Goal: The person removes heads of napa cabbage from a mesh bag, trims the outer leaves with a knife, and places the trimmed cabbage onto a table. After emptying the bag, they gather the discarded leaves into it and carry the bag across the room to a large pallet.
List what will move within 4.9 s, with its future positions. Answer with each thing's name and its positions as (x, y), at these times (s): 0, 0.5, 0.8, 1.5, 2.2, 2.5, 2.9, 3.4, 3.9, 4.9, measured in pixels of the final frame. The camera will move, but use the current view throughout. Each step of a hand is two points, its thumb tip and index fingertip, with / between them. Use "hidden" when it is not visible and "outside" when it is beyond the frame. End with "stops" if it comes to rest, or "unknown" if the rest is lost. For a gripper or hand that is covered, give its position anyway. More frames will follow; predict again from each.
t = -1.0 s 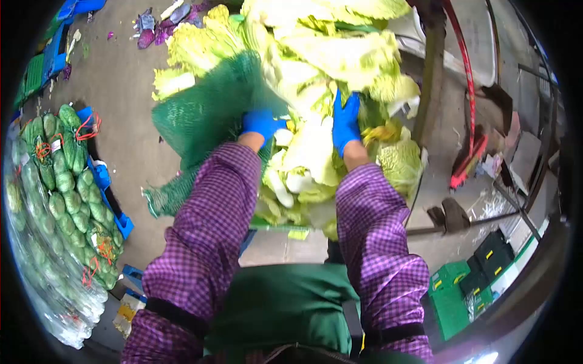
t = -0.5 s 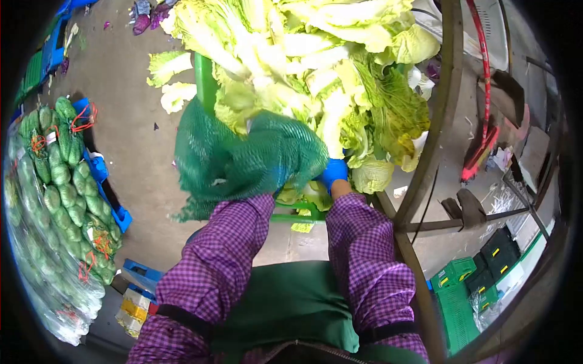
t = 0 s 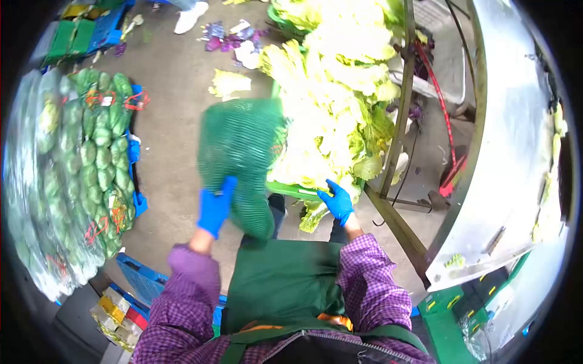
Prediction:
empty green mesh bag: (240, 153) (187, 267) (277, 342) (271, 352) outside outside (243, 326) stops
clear plastic pallet wrap: (44, 191) (44, 191) (44, 191) (44, 191) (44, 191) (44, 191) (44, 191) (57, 222) (56, 220) (42, 233)
left hand: (229, 180)/(228, 173) (218, 304)/(218, 294) (334, 348)/(321, 331) (282, 360)/(276, 353) outside (197, 345)/(203, 350) (86, 315)/(83, 314) (48, 295)/(44, 295) (60, 279)/(56, 276) (29, 244)/(26, 244)
right hand: (318, 193)/(328, 180) (285, 238)/(286, 232) (283, 333)/(276, 330) (316, 307)/(304, 296) (234, 284)/(228, 270) (169, 290)/(167, 282) (63, 296)/(54, 292) unknown

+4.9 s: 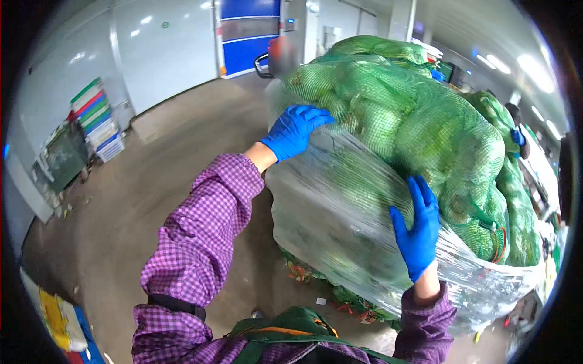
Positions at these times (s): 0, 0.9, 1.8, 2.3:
clear plastic pallet wrap: (355, 218) (308, 196) (334, 239) (334, 239)
green mesh bag full of napa cabbage: (401, 123) (401, 123) (394, 136) (385, 137)
left hand: (306, 128)/(331, 118) (268, 117)/(268, 114) (274, 71)/(285, 73) (278, 79)/(286, 83)
right hand: (397, 210)/(413, 181) (307, 188)/(323, 184) (513, 182)/(507, 186) (500, 163)/(489, 161)

